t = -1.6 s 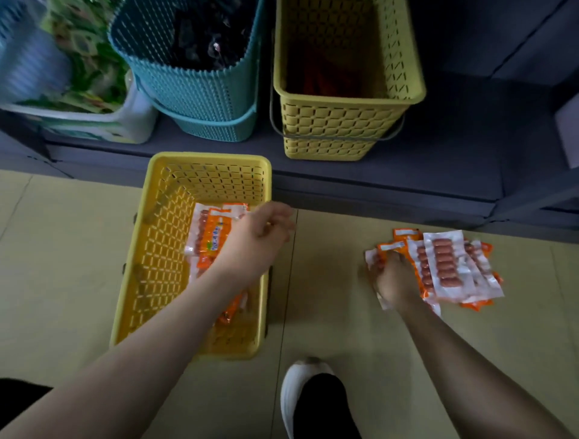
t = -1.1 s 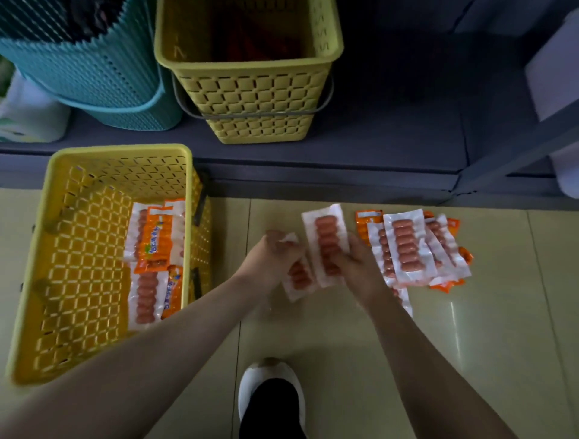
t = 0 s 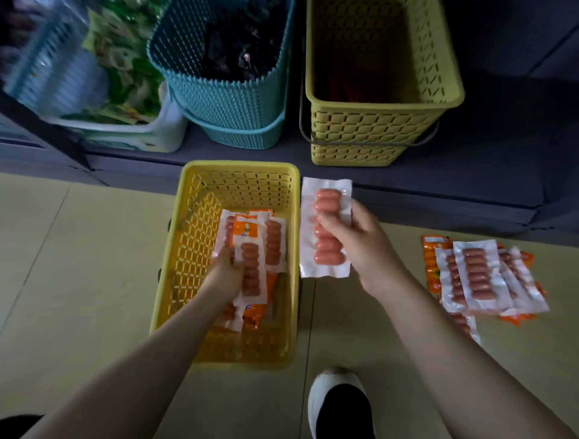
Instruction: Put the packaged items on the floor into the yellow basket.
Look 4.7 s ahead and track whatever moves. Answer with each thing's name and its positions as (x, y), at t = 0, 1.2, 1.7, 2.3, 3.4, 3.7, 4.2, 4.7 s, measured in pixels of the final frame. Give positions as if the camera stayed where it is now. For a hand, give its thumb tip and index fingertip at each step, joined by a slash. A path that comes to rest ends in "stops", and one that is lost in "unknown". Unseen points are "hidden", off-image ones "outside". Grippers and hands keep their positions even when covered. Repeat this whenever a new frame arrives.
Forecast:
mini sausage pack: (327, 227) (288, 261) (288, 261) hidden hidden hidden hidden hidden
mini sausage pack: (479, 274) (453, 262) (409, 255) (281, 229) (256, 265) (256, 265) (256, 265) hidden
mini sausage pack: (520, 281) (520, 281) (481, 268) (390, 230) (395, 256) (410, 255) (380, 238) (248, 267)
mini sausage pack: (434, 260) (434, 260) (434, 260) (434, 260) (434, 260) (434, 260) (395, 278) (319, 243)
left hand: (242, 256)/(247, 252) (450, 264)/(441, 253) (409, 236)/(412, 232) (277, 208)/(282, 204) (376, 257)/(371, 249) (398, 243)/(403, 251) (356, 218)/(347, 211) (249, 245)/(245, 239)
right hand: (317, 210)/(314, 204) (466, 246)/(462, 264) (481, 280)/(501, 265) (363, 228)/(375, 221) (376, 268)/(394, 257) (397, 265)/(388, 250) (396, 281)/(405, 261) (314, 213)/(325, 187)

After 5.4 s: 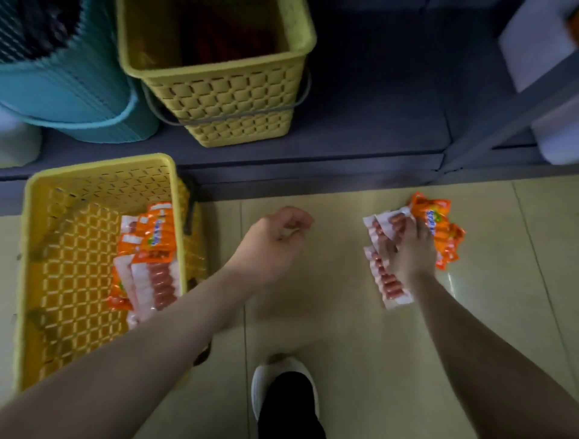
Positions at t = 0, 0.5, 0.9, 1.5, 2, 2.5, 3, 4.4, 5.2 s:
mini sausage pack: (398, 228) (344, 239) (296, 238) (141, 287) (156, 289) hidden hidden hidden hidden
mini sausage pack: (377, 234) (377, 234) (368, 236) (158, 235) (145, 259) (145, 259) (145, 259) hidden hidden
mini sausage pack: (389, 281) (389, 281) (389, 281) (389, 281) (376, 265) (361, 291) (352, 248) hidden hidden
mini sausage pack: (432, 222) (432, 222) (432, 222) (432, 222) (432, 222) (432, 222) (412, 221) (161, 246) (161, 246)
mini sausage pack: hidden hidden hidden (387, 240) (387, 240) (387, 240) (387, 240) (376, 256) (327, 236)
mini sausage pack: hidden hidden hidden hidden hidden hidden hidden (407, 226) (396, 218)
left hand: (302, 227)/(315, 221) (344, 226)/(352, 229) (295, 205)/(296, 206) (133, 252)/(147, 247) (252, 256)/(260, 225) (341, 274)/(322, 249) (339, 234)/(349, 240) (245, 253)/(255, 232) (333, 234)/(328, 227)
right hand: (384, 241)/(409, 221) (334, 248)/(334, 221) (361, 251)/(380, 228) (99, 238)/(130, 201) (361, 267)/(381, 257) (343, 283)/(353, 288) (395, 227)/(420, 219) (354, 261)/(359, 240) (379, 227)/(398, 207)

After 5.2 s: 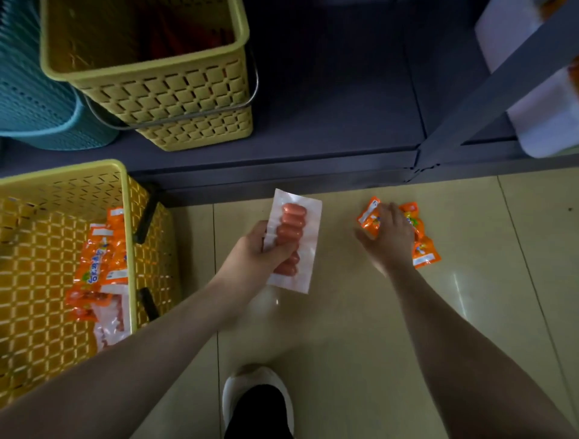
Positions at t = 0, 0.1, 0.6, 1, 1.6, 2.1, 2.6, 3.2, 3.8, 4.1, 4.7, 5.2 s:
yellow basket for sausage packs: (77, 276) (77, 276) (77, 276) (77, 276) (77, 276) (77, 276) (77, 276) (77, 276) (60, 300) (30, 313) (78, 329) (258, 230)
mini sausage pack: (292, 240) (270, 239) (81, 224) (105, 273) (105, 273) (105, 273) hidden hidden hidden hidden hidden hidden
mini sausage pack: (375, 219) (369, 226) (205, 251) (118, 238) (118, 238) (118, 238) hidden hidden hidden hidden hidden hidden
mini sausage pack: (419, 237) (419, 237) (419, 237) (419, 237) (410, 231) (330, 248) outside (54, 275) (150, 122) outside stops
left hand: (296, 239)/(293, 230) (274, 232)/(270, 226) (72, 222)/(74, 212) (37, 252)/(50, 232) (266, 219)/(275, 205) (272, 244)/(274, 230) (71, 234)/(64, 226) (78, 285)/(68, 273) (0, 321)/outside outside/(12, 297) outside (140, 262)/(147, 192)
right hand: (357, 229)/(378, 208) (364, 250)/(374, 219) (192, 229)/(187, 216) (138, 218)/(146, 190) (383, 254)/(410, 226) (332, 259)/(332, 250) (135, 231)/(127, 228) (67, 236)/(89, 216) (91, 332)/(100, 273) (39, 275)/(39, 248) (189, 226)/(191, 238) (360, 125)/(354, 115)

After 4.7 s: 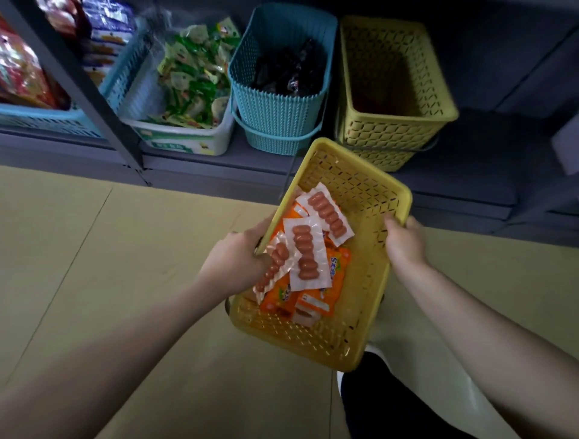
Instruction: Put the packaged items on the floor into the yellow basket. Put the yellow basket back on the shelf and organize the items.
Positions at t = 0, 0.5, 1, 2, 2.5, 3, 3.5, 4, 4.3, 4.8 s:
yellow basket for sausage packs: (321, 253) (473, 211) (520, 182) (507, 130) (505, 112) (509, 114) (501, 97) stops
yellow basket of red sausage sticks: (391, 91) (391, 91) (391, 91) (386, 101) (387, 98) (386, 98) (393, 96) (390, 144) (392, 148) (392, 141)
red sausage stick: hidden hidden hidden hidden hidden hidden hidden (391, 191) (371, 211) (371, 168)
left hand: (285, 244)/(285, 208) (433, 206)/(440, 174) (489, 171)/(488, 157) (386, 149)/(398, 144) (383, 156)/(405, 142) (381, 154)/(402, 141) (368, 132)/(360, 116) (352, 221)/(341, 199) (349, 223)/(342, 207) (357, 215)/(350, 181)
right hand: (386, 211)/(380, 220) (534, 169)/(530, 164) (546, 146)/(561, 121) (495, 190)/(489, 183) (500, 161)/(504, 156) (495, 167)/(496, 160) (427, 151)/(415, 109) (412, 207)/(410, 221) (383, 198)/(371, 199) (377, 168)/(374, 161)

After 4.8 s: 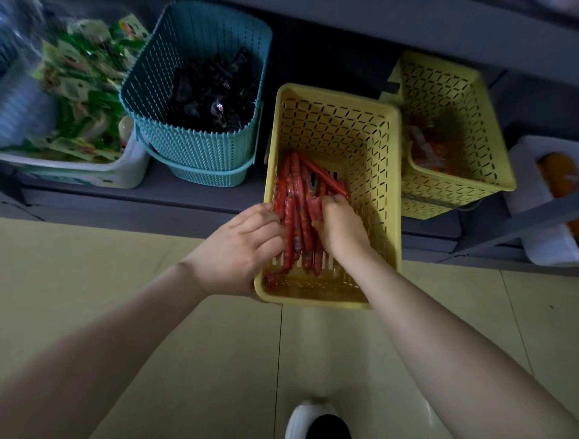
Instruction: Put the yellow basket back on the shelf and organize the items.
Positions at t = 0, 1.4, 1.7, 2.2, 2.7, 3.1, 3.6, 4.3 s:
yellow basket of red sausage sticks: (332, 195) (335, 195) (333, 201) (336, 200) (332, 201) (335, 204) (333, 200) (348, 158)
red sausage stick: (324, 176) (311, 178) hidden hidden hidden hidden hidden hidden
red sausage stick: hidden hidden hidden hidden hidden hidden (293, 244) (308, 202)
left hand: (291, 284)/(283, 241) (290, 289)/(293, 231) (287, 291)/(289, 243) (287, 285)/(291, 238) (286, 292)/(290, 242) (283, 297)/(286, 239) (275, 301)/(289, 236) (308, 233)/(282, 209)
right hand: (320, 212)/(318, 202) (309, 200)/(321, 185) (305, 202)/(318, 195) (279, 180)/(285, 166) (290, 186)/(302, 170) (317, 196)/(327, 192) (326, 280)/(315, 274) (360, 245)/(346, 222)

